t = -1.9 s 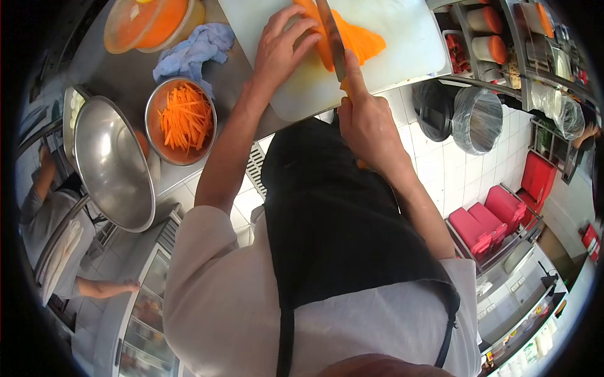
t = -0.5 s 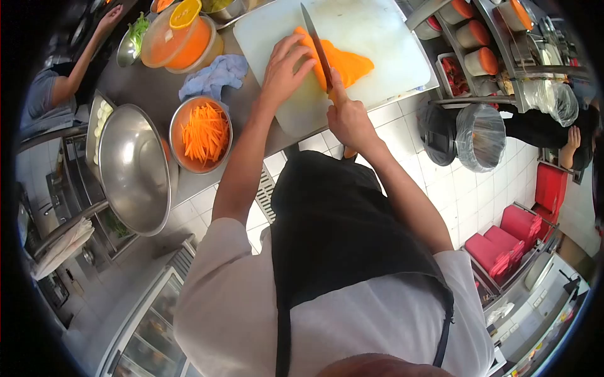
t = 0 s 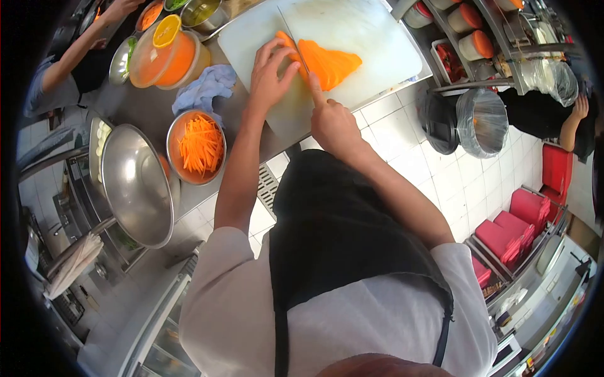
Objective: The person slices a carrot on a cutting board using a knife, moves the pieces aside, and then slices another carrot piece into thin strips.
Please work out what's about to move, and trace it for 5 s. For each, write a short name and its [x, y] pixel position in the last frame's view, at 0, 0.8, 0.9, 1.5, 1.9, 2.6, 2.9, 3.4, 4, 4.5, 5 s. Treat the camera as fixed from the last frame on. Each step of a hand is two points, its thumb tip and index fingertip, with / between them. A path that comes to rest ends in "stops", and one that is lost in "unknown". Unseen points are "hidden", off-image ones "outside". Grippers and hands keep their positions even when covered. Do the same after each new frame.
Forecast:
yellow-handled chef's knife: [308, 75] [315, 76] [314, 75] [313, 75] [315, 84] [313, 84] [311, 73] [317, 70] [322, 74] [311, 72] [308, 67]
right hand: [317, 116]/[317, 75] [321, 93]/[320, 60] [321, 93]/[320, 61] [322, 90]/[319, 57] [326, 110]/[324, 70] [321, 113]/[321, 70] [317, 105]/[320, 65] [324, 91]/[331, 59] [328, 103]/[332, 65] [317, 90]/[314, 55] [317, 86]/[312, 54]

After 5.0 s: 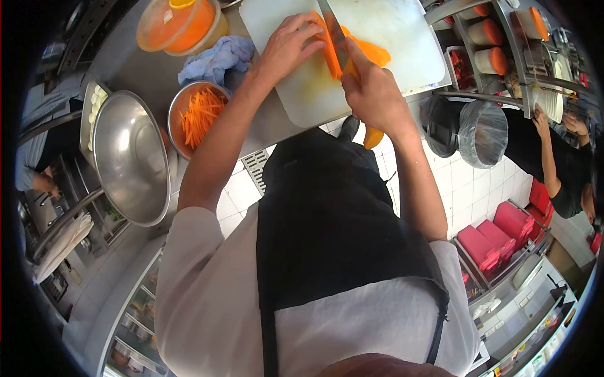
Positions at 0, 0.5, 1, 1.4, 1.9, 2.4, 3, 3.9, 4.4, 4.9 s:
yellow-handled chef's knife: [343, 57] [343, 58] [342, 65] [340, 67] [342, 63] [341, 66] [344, 65] [339, 64] stops
right hand: [350, 79]/[349, 44] [350, 77]/[350, 44] [347, 94]/[353, 54] [342, 96]/[351, 56] [347, 89]/[352, 53] [344, 92]/[353, 52] [347, 92]/[356, 56] [343, 89]/[352, 54] [340, 96]/[350, 57] [342, 86]/[349, 50]

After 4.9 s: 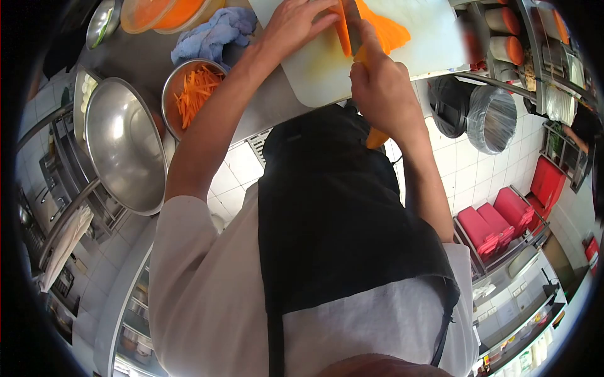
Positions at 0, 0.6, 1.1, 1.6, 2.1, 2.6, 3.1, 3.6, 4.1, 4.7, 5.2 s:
yellow-handled chef's knife: [356, 41] [353, 47] [352, 48] [348, 40] [357, 38] [356, 36] [350, 38] [346, 37] [343, 32] [354, 30] [354, 28]
peeled carrot piece: [342, 25] [341, 31] [340, 32] [340, 27] [341, 19] [341, 19] [340, 21] [337, 20] [332, 7] [338, 12] [337, 11]
right hand: [359, 66]/[368, 26] [355, 76]/[367, 34] [352, 78]/[368, 34] [341, 78]/[358, 38] [360, 63]/[369, 23] [360, 60]/[367, 23] [352, 63]/[363, 24] [342, 66]/[364, 24] [343, 63]/[359, 23] [360, 49]/[363, 9] [358, 51]/[365, 12]

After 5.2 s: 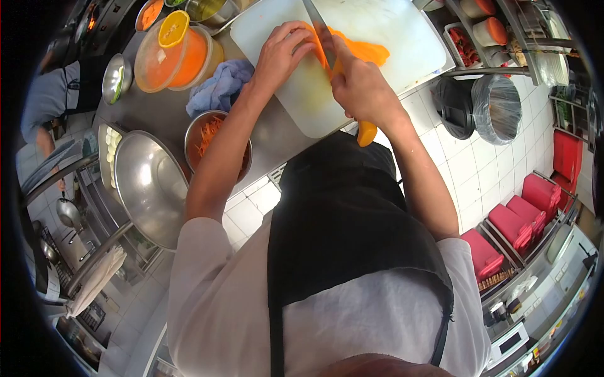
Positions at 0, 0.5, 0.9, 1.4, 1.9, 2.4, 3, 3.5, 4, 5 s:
yellow-handled chef's knife: [332, 60] [327, 62] [324, 58] [327, 59] [324, 53] [322, 50] [327, 49] [323, 49] [321, 48] [325, 62]
right hand: [340, 80]/[339, 43] [332, 83]/[336, 45] [330, 87]/[335, 46] [330, 84]/[339, 40] [331, 78]/[335, 39] [324, 82]/[330, 42] [333, 76]/[335, 34] [333, 71]/[332, 35] [328, 74]/[331, 35] [332, 87]/[334, 45]

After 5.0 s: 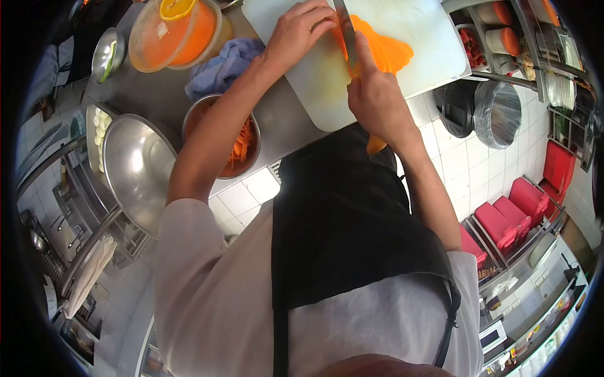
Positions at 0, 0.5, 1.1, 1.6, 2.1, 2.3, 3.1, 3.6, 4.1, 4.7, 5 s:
yellow-handled chef's knife: [352, 55] [347, 49] [343, 35] [349, 38] [352, 37] [351, 37] [344, 38] [339, 34] [346, 34] stops
peeled carrot piece: [340, 36] [335, 34] [334, 24] [334, 24] [338, 30] [336, 29] stops
right hand: [357, 84]/[364, 38] [350, 78]/[360, 33] [343, 69]/[353, 27] [357, 61]/[358, 20] [362, 62]/[351, 25] [361, 61]/[351, 26] [349, 64]/[356, 20] [339, 66]/[350, 22] [353, 58]/[353, 16] [356, 57]/[348, 20] [355, 57]/[348, 20]

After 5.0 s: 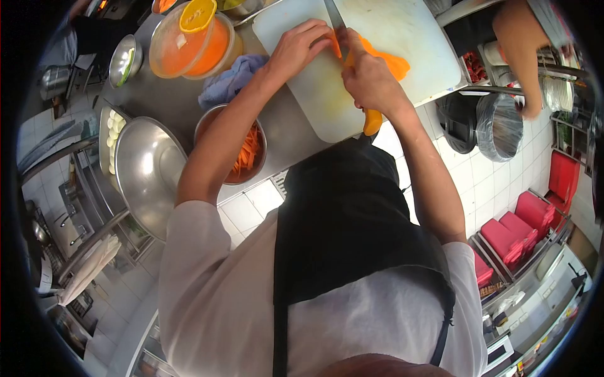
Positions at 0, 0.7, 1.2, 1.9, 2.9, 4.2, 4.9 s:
yellow-handled chef's knife: [344, 47] [340, 49] [337, 45] [419, 44] [413, 35] [429, 46] [413, 39]
peeled carrot piece: [335, 43] [332, 40] [330, 39] [329, 36] hidden [299, 46] [311, 88]
left hand: [328, 44]/[330, 32] [330, 44]/[330, 34] [329, 42]/[330, 34] [331, 45]/[328, 29] [343, 25]/[328, 21] [311, 51]/[304, 42] [301, 86]/[293, 71]
right hand: [353, 71]/[347, 37] [343, 74]/[352, 34] [338, 72]/[349, 33] [427, 67]/[420, 50] [429, 46]/[431, 26] [441, 67]/[438, 52] [424, 57]/[432, 46]

